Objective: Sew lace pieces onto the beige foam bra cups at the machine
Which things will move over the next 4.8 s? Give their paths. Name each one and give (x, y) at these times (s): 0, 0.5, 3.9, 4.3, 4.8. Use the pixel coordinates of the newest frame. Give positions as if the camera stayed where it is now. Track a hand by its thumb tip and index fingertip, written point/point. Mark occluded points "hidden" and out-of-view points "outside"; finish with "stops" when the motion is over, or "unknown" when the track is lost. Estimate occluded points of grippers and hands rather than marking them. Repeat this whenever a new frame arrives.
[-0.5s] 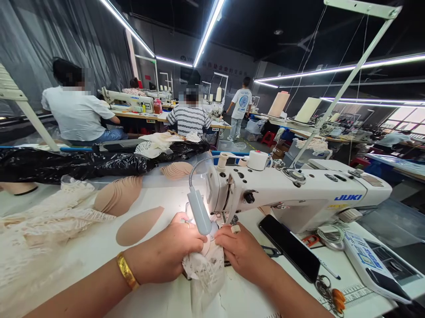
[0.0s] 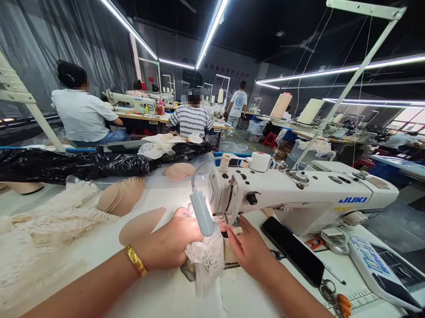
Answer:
beige foam bra cup with lace: (206, 253) (203, 250) (200, 241) (201, 243) (194, 226)
right hand: (232, 233)/(222, 234) (224, 246)/(216, 241) (226, 236)/(223, 242) (220, 256)/(215, 264) (221, 245)/(213, 247)

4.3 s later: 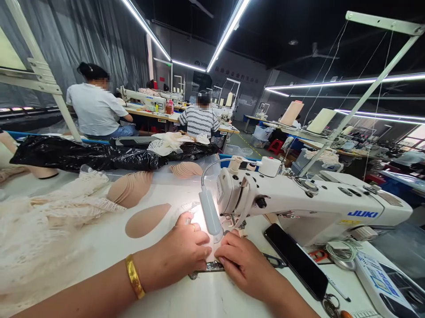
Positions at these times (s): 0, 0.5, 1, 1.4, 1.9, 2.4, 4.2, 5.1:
beige foam bra cup with lace: (207, 240) (200, 223) (194, 213) (195, 208) stops
cream lace piece with sheer lining: hidden hidden hidden hidden outside outside (163, 285) (172, 254)
left hand: (204, 255)/(196, 260) (205, 244)/(200, 248) (206, 248)/(204, 240) (93, 287)/(118, 258) (22, 283)/(47, 284) (143, 281)/(137, 293) unknown
right hand: (223, 256)/(217, 263) (224, 245)/(215, 247) (225, 243)/(215, 240) (223, 251)/(217, 241) (204, 294)/(193, 279) outside (193, 248)/(191, 255) (204, 264)/(191, 276)

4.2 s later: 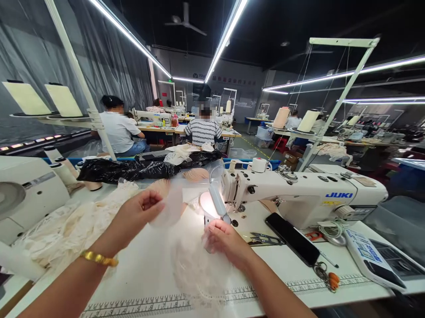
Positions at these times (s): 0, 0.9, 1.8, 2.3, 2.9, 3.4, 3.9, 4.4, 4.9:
cream lace piece with sheer lining: (193, 247) (196, 228) (217, 242) (216, 243) (216, 235) (215, 226) (215, 225) (214, 222) (212, 218)
right hand: (209, 223)/(208, 232) (218, 235)/(210, 241) (229, 235)/(218, 240) (229, 236)/(220, 241) (230, 236)/(219, 235) (233, 231)/(226, 232) (233, 229)/(225, 228) (233, 230)/(226, 230) (233, 231)/(227, 233)

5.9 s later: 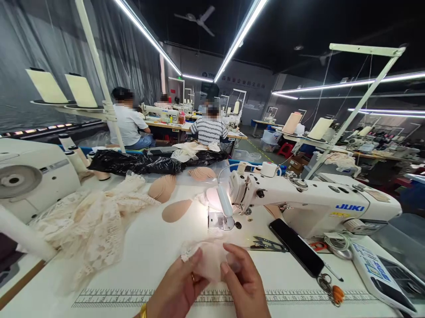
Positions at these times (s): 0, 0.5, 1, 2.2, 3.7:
cream lace piece with sheer lining: (209, 259) (214, 267) (218, 264) (222, 255) (224, 245)
left hand: (208, 255)/(212, 255) (206, 246)/(203, 235) (209, 243)/(208, 238) (224, 238)/(231, 241) (218, 246)/(216, 250)
right hand: (223, 263)/(221, 248) (234, 284)/(234, 263) (232, 274)/(237, 245) (234, 269)/(240, 238) (239, 227)/(229, 226)

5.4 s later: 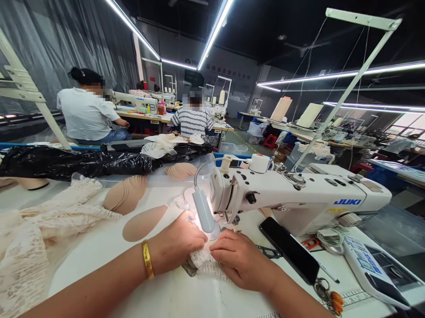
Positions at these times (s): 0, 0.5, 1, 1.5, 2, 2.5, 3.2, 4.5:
cream lace piece with sheer lining: (205, 252) (208, 243) (209, 237) (200, 235) (206, 242) (209, 239) (203, 234) (198, 226)
right hand: (223, 257)/(211, 263) (228, 246)/(214, 244) (228, 233)/(219, 232) (218, 256)/(204, 245) (227, 242)/(212, 238) (225, 238)/(211, 228) (229, 229)/(223, 227) (222, 242)/(213, 243)

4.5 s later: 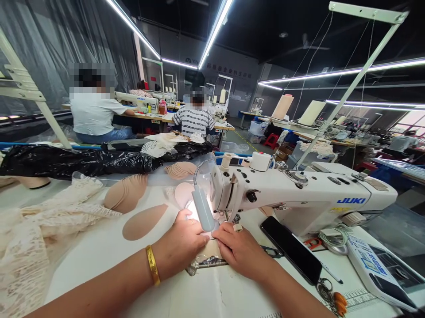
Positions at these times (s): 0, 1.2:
cream lace piece with sheer lining: (198, 225) (185, 239)

